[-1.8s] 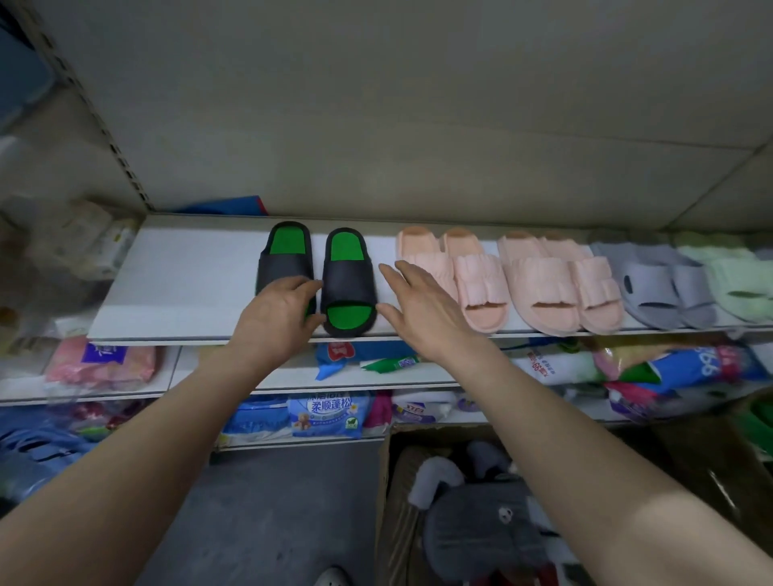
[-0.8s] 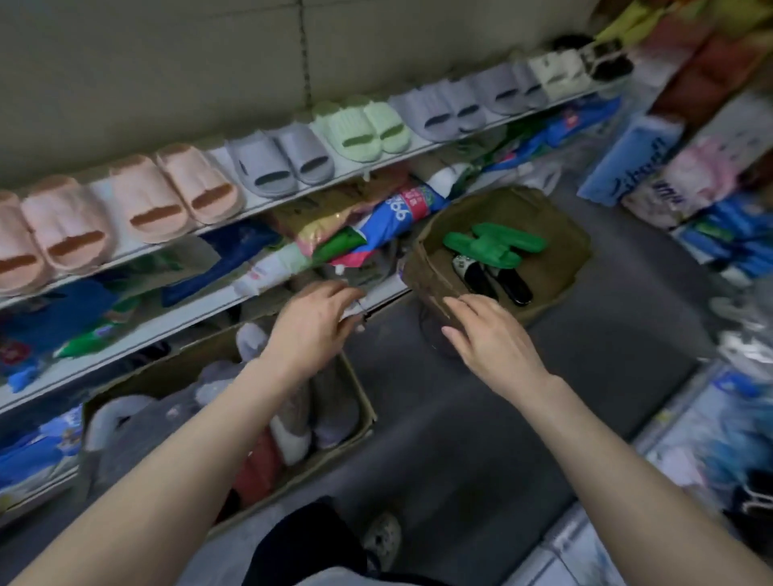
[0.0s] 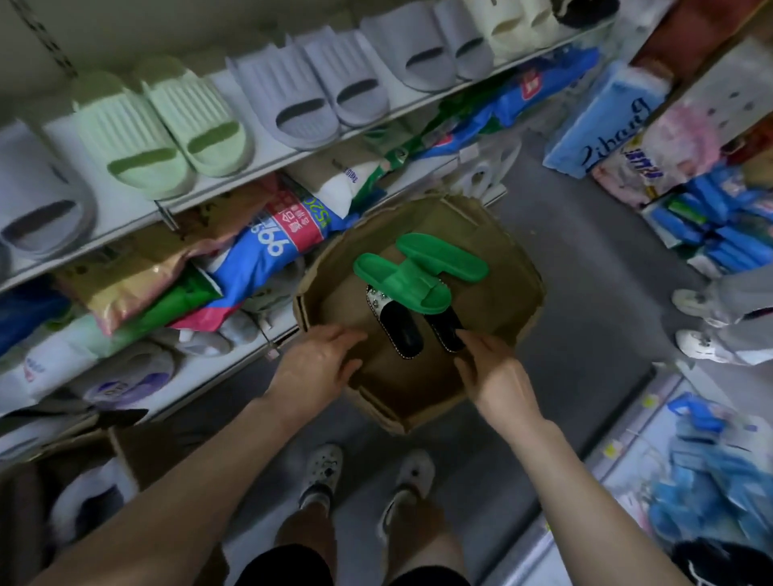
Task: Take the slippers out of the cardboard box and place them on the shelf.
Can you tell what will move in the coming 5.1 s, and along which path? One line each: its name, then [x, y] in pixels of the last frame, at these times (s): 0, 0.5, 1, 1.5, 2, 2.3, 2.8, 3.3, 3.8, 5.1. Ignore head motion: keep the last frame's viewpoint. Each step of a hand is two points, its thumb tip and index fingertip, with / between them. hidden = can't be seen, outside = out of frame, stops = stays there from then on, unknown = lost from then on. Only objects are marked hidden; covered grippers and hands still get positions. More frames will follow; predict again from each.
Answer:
green plastic slide slipper: [403, 283] [403, 283] [403, 283] [403, 283] [403, 283] [406, 281] [401, 295] [394, 291] [198, 453] hidden
green plastic slide slipper: [442, 257] [442, 257] [440, 251] [445, 260] [435, 265] [465, 262] [460, 272] [455, 237] [303, 352] outside
left hand: [356, 366]/[361, 339] [412, 296]/[401, 268] [411, 293]/[398, 265] [405, 274]/[392, 235] [442, 297]/[417, 288] [422, 287]/[392, 275] [416, 299]/[381, 280] [421, 309]/[371, 275] [216, 518]/[117, 492] unknown
right hand: [460, 360]/[463, 338] [463, 279]/[458, 251] [469, 271]/[469, 255] [475, 253]/[469, 241] [451, 253]/[448, 259] [468, 268]/[476, 252] [466, 271]/[471, 257] [469, 240]/[465, 218] [319, 383]/[317, 319] unknown

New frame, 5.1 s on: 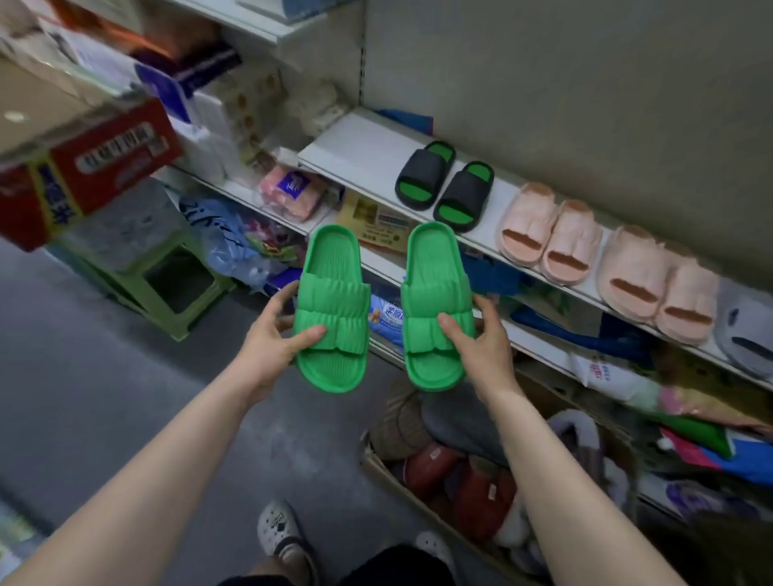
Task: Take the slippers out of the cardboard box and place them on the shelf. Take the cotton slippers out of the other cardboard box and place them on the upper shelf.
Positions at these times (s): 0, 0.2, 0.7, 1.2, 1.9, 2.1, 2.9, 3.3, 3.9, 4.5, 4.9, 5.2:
green plastic slide slipper: [332, 308] [291, 262] [283, 172] [306, 147] [351, 140] [358, 140] stops
green plastic slide slipper: [435, 306] [396, 273] [355, 200] [362, 166] [395, 161] [398, 161] [394, 168] stops
grey ribbed cotton slipper with bear: [465, 420] [465, 420] [465, 420] [465, 420] [465, 420] [465, 420] [465, 420] [465, 420] [465, 420] [508, 428] [506, 437] [526, 433]
brown ribbed cotton slipper with bear: [582, 465] [582, 465] [582, 465] [582, 465] [582, 465] [582, 465] [582, 465] [582, 465] [582, 465] [607, 473] [627, 485] [632, 492]
left hand: [324, 329]/[302, 283] [278, 278]/[265, 237] [269, 178]/[265, 148] [294, 147]/[296, 121] [347, 151]/[355, 119] [355, 150]/[361, 119] [347, 202]/[364, 191] [419, 351]/[438, 346] [469, 450]/[495, 431] [511, 431]/[508, 413] [505, 458]/[481, 405] [510, 443]/[499, 418]
right hand: [438, 317]/[464, 296] [393, 276]/[425, 260] [348, 184]/[374, 186] [358, 155]/[381, 141] [369, 157]/[400, 132] [372, 157]/[403, 132] [385, 253]/[409, 237] [447, 441]/[479, 434] [556, 552]/[577, 534] [621, 503]/[643, 493] [630, 519]/[646, 499] [609, 515]/[621, 494]

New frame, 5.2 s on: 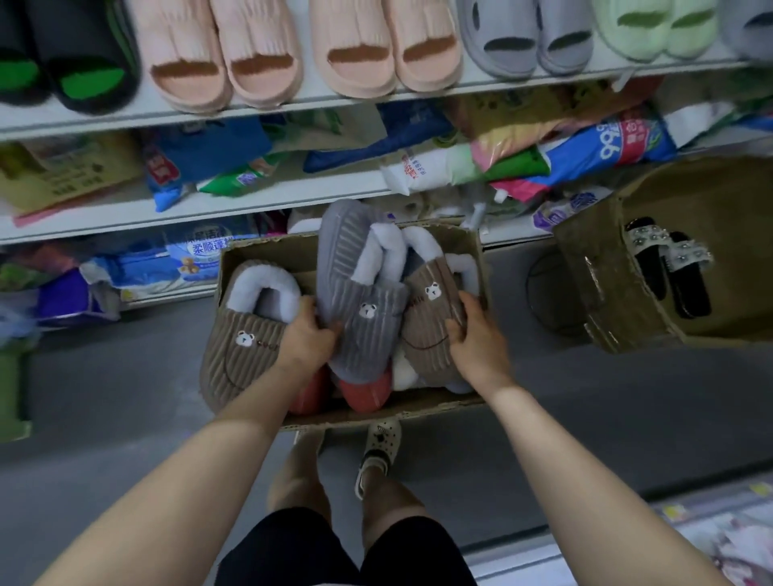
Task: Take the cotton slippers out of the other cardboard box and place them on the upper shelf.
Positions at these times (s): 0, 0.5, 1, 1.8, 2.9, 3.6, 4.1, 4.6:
grey ribbed cotton slipper with bear: [360, 294] [313, 311] [287, 310] [266, 323] hidden hidden hidden hidden
grey ribbed cotton slipper with bear: [464, 284] [455, 320] [443, 306] [356, 296] hidden hidden hidden hidden
brown ribbed cotton slipper with bear: [432, 308] [386, 296] stops
left hand: [340, 322]/[321, 304] [290, 333]/[278, 310] [255, 333]/[247, 308] [240, 342]/[225, 312] unknown
right hand: [452, 319]/[456, 290] [445, 316]/[457, 283] [435, 290]/[444, 288] [372, 304]/[390, 282] unknown

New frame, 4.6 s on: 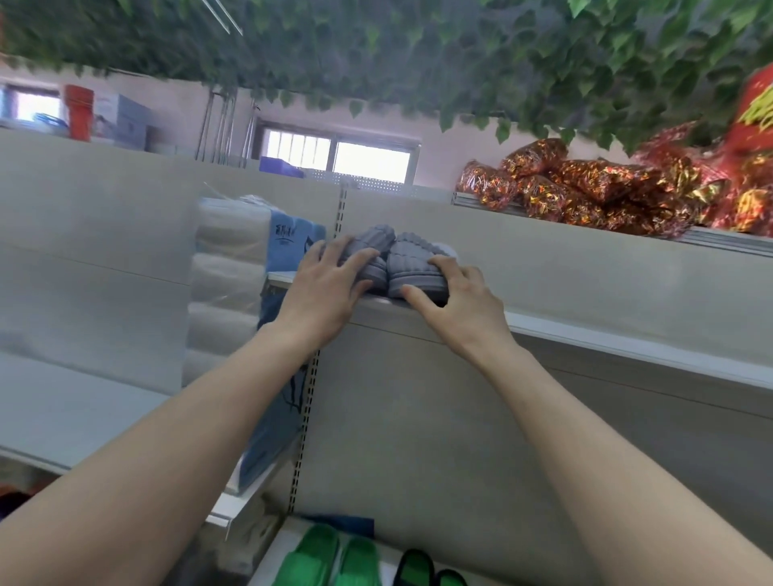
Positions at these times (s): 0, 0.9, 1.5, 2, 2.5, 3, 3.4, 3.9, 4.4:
grey ribbed cotton slipper with bear: [365, 259] [343, 258] stops
left hand: [369, 279]/[372, 249] [393, 354]/[398, 330] outside outside outside outside outside outside outside
right hand: [403, 286]/[427, 260] [455, 365]/[460, 330] outside outside outside outside outside outside outside

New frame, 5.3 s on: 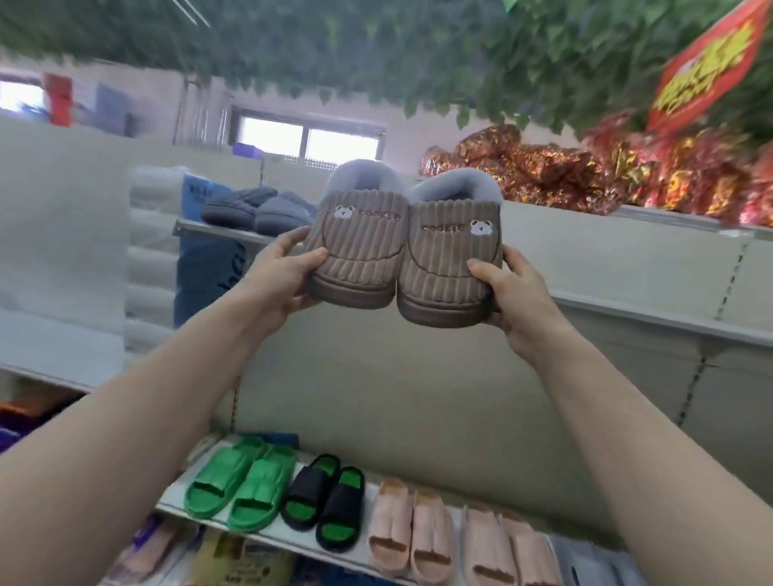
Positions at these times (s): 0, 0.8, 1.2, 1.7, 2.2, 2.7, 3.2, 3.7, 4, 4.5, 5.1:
brown ribbed cotton slipper with bear: [358, 237] [371, 230] stops
brown ribbed cotton slipper with bear: [451, 249] [428, 240] stops
left hand: [325, 250]/[319, 228] [384, 247]/[380, 220] [385, 243]/[381, 226] [372, 297]/[377, 270] [367, 564]/[368, 546] outside outside outside outside outside outside/[381, 541]
right hand: [471, 263]/[476, 243] [418, 248]/[429, 230] [416, 252]/[423, 236] [434, 301]/[442, 276] outside outside outside outside outside outside outside/[555, 574]

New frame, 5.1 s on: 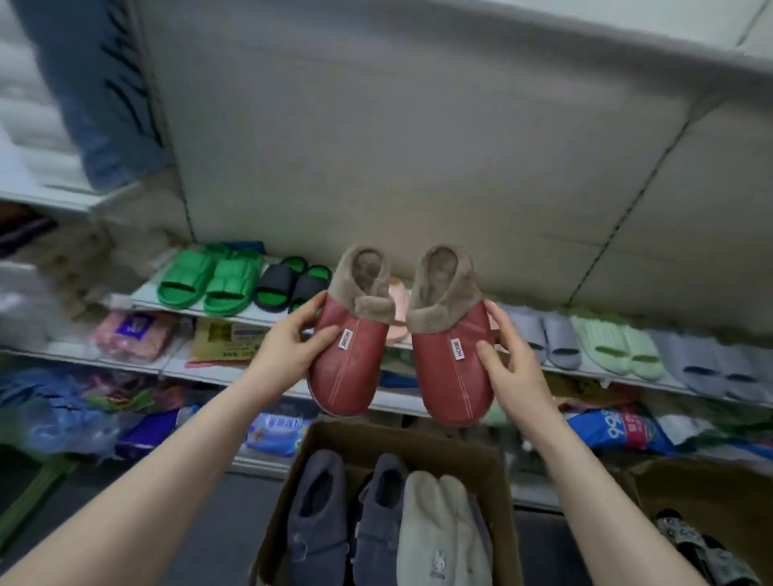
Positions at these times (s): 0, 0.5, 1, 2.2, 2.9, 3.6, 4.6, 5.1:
red fur-lined slipper: [353, 331] [385, 34] outside outside outside hidden hidden hidden
red fur-lined slipper: [449, 336] [556, 49] outside outside outside hidden hidden hidden
white plush slipper with bunny: [425, 532] [425, 532] [425, 532] [425, 532] [425, 532] [425, 532] [389, 486] [369, 485]
white plush slipper with bunny: [466, 532] [466, 532] [466, 532] [466, 532] [466, 532] [466, 532] [453, 517] [411, 485]
left hand: [337, 329]/[326, 291] [360, 23]/outside outside outside [500, 77]/[506, 46] [364, 481]/[365, 475] [375, 510]/[360, 491] [351, 513]/[339, 497]
right hand: [478, 337]/[481, 299] [600, 58]/outside outside outside [584, 91]/[590, 52] [458, 499]/[452, 477] [455, 543]/[456, 518] [420, 508]/[434, 490]

